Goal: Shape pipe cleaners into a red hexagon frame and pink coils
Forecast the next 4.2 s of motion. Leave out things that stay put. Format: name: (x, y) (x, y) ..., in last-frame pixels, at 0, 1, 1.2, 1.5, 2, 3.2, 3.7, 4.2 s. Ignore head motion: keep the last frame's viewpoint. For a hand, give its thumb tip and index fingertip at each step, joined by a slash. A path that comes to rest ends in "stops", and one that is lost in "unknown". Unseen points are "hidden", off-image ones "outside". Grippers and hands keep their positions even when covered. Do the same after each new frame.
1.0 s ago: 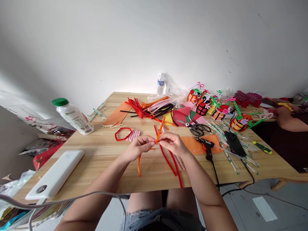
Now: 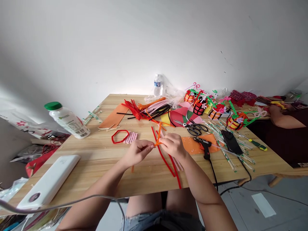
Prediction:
pair of orange pipe cleaners: (156, 144) (154, 144) (154, 143) (150, 140) (153, 142) stops
left hand: (152, 145)/(153, 148) (149, 146)/(155, 144) (150, 145)/(153, 144) (147, 142)/(151, 139) (147, 144)/(155, 142) (150, 145)/(152, 145) (147, 143)/(155, 139) (147, 144)/(154, 141)
right hand: (160, 140)/(160, 143) (157, 146)/(155, 146) (156, 145)/(157, 146) (161, 134)/(166, 124) (161, 131)/(161, 131) (159, 141)/(156, 141) (159, 136)/(155, 146) (165, 138)/(155, 148)

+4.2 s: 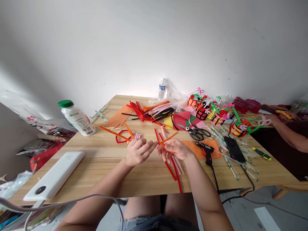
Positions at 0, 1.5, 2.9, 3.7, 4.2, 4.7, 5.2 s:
left hand: (150, 145)/(157, 143) (152, 143)/(156, 142) (153, 143)/(155, 145) (154, 146)/(156, 146) (155, 146)/(159, 145) (155, 147)/(157, 152) (157, 147)/(158, 151)
right hand: (168, 140)/(158, 150) (168, 133)/(163, 135) (167, 140)/(164, 141) (159, 144)/(157, 143) (160, 144)/(158, 144) (163, 144)/(160, 141) (162, 145)/(159, 147)

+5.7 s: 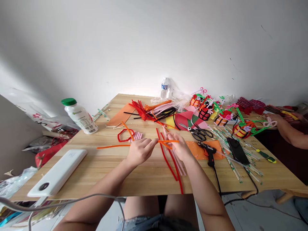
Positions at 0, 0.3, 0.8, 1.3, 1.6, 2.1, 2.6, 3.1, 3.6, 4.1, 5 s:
left hand: (153, 144)/(159, 139) (152, 143)/(158, 138) (157, 145)/(160, 145) (155, 147)/(160, 143) (154, 148)/(160, 144) (157, 148)/(159, 150) (155, 146)/(160, 144) (156, 147)/(159, 150) (155, 148)/(160, 146) (154, 145)/(159, 142) (157, 147)/(159, 149)
right hand: (168, 135)/(166, 135) (165, 140)/(160, 145) (164, 144)/(159, 143) (162, 147)/(162, 147) (168, 145)/(162, 149) (164, 145)/(162, 147) (168, 136)/(164, 143) (164, 146)/(162, 149) (161, 148)/(162, 148) (167, 137)/(168, 134) (164, 144)/(158, 140)

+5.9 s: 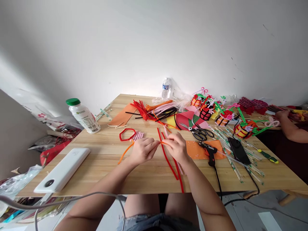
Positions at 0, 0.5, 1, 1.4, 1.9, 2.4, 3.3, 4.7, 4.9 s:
left hand: (157, 144)/(160, 142) (156, 145)/(162, 142) (157, 146)/(162, 144) (157, 147)/(161, 145) (155, 145)/(162, 141) (158, 147)/(161, 148) (156, 145)/(159, 146) (156, 146)/(158, 149) (156, 147)/(160, 146)
right hand: (164, 142)/(163, 141) (164, 138)/(162, 142) (168, 142)/(163, 141) (164, 145)/(163, 147) (163, 140)/(165, 145) (165, 147)/(163, 148) (166, 143)/(163, 143) (165, 145)/(164, 145) (168, 145)/(166, 144)

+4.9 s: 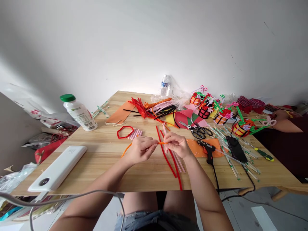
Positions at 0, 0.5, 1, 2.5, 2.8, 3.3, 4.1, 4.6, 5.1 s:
pair of orange pipe cleaners: (158, 143) (157, 142) (155, 139) (157, 147) (155, 151) (154, 167) (154, 142) (157, 139) (160, 139)
left hand: (156, 145)/(159, 144) (154, 144)/(158, 142) (154, 142)/(157, 140) (156, 145)/(155, 153) (157, 149)/(155, 153) (162, 155)/(161, 163) (150, 134)/(153, 136) (152, 139)/(151, 140) (158, 142)/(162, 138)
right hand: (167, 144)/(165, 143) (164, 144)/(164, 145) (165, 137)/(165, 140) (166, 143)/(165, 144) (168, 140)/(167, 143) (183, 129)/(179, 133) (156, 151)/(157, 151) (159, 144)/(160, 144) (164, 139)/(165, 135)

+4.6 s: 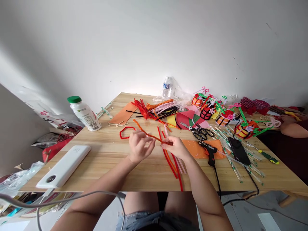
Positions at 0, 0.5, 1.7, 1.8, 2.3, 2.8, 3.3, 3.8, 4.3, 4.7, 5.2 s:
pair of orange pipe cleaners: (158, 139) (161, 139) (160, 143) (161, 142) (160, 145) (161, 143) (157, 145) (163, 145) stops
left hand: (154, 140)/(152, 141) (159, 142)/(163, 139) (161, 143)/(158, 146) (161, 142)/(158, 145) (162, 145)/(158, 148) (159, 146)/(161, 146) (159, 144)/(155, 147) (158, 147)/(161, 145) (157, 145)/(160, 143) (160, 145)/(160, 147) (159, 145)/(162, 143)
right hand: (160, 145)/(161, 144) (165, 139)/(166, 136) (161, 142)/(161, 142) (162, 141)/(162, 141) (163, 144)/(161, 146) (174, 131)/(172, 137) (162, 147)/(156, 147) (168, 136)/(165, 141) (164, 140)/(163, 143) (163, 143)/(162, 145) (166, 136)/(166, 139)

